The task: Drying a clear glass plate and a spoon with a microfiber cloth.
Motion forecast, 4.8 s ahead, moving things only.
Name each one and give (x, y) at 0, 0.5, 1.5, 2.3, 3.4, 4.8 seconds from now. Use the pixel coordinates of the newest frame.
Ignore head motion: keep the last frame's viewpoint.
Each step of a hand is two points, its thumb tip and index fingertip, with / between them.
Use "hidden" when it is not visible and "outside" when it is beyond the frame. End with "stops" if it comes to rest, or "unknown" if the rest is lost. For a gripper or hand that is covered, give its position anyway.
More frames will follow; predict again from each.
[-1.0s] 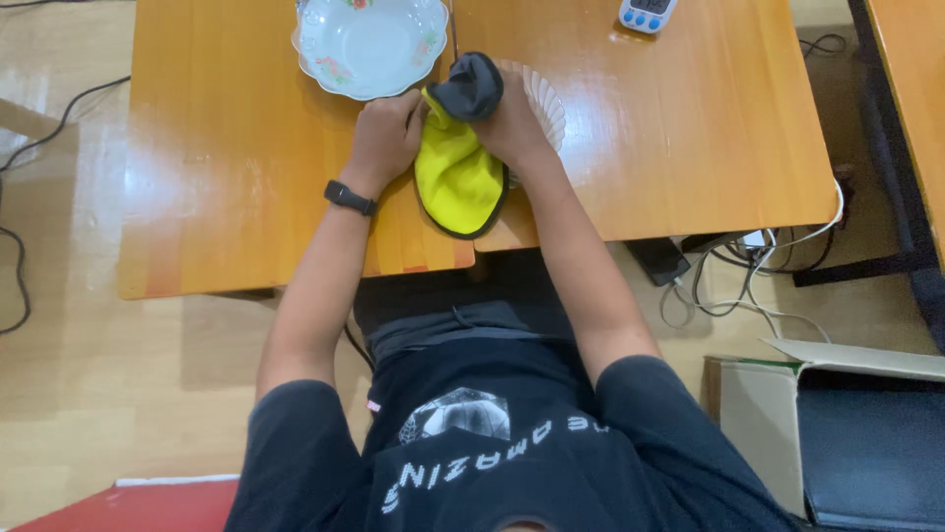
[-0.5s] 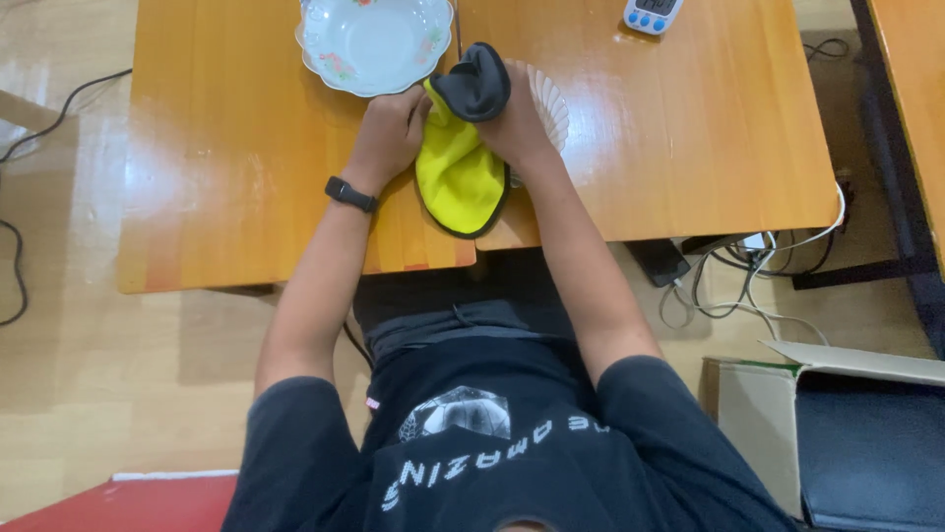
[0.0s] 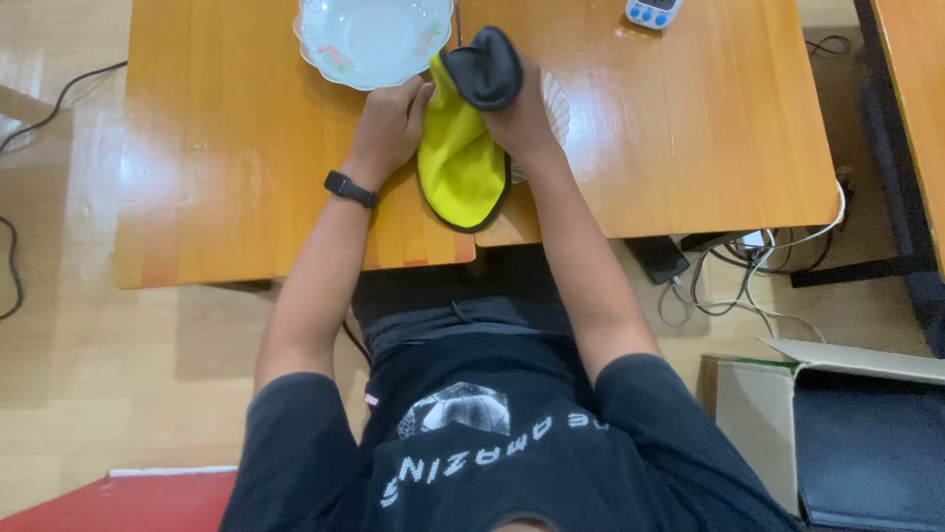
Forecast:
right hand: (470, 85)/(472, 46) (476, 69)/(479, 50) (480, 64)/(487, 49) (471, 76)/(474, 46) (480, 71)/(489, 44) (466, 77)/(477, 55)

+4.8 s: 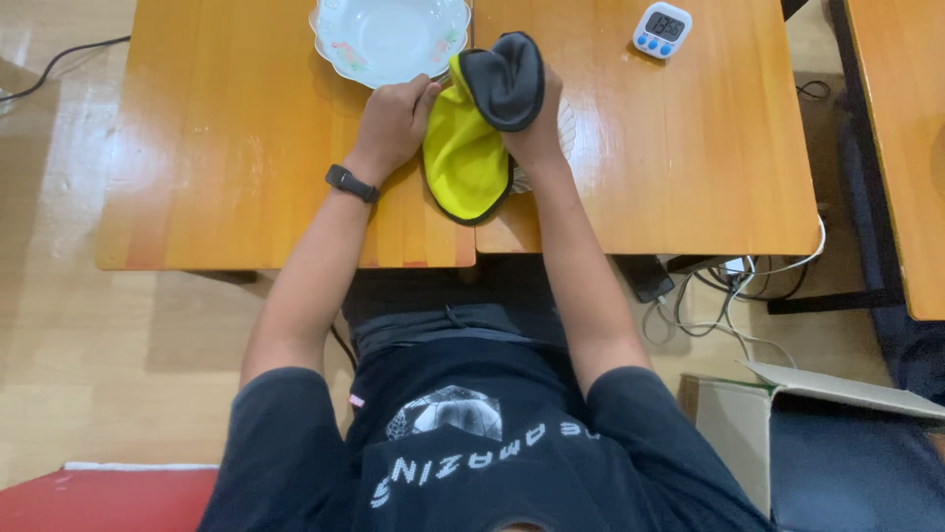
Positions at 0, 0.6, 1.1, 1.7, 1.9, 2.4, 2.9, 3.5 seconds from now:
right hand: (478, 81)/(491, 60) (474, 98)/(479, 62) (469, 95)/(482, 52) (475, 93)/(484, 65) (470, 98)/(479, 75) (464, 94)/(475, 64) (475, 81)/(488, 63) (464, 90)/(477, 63)

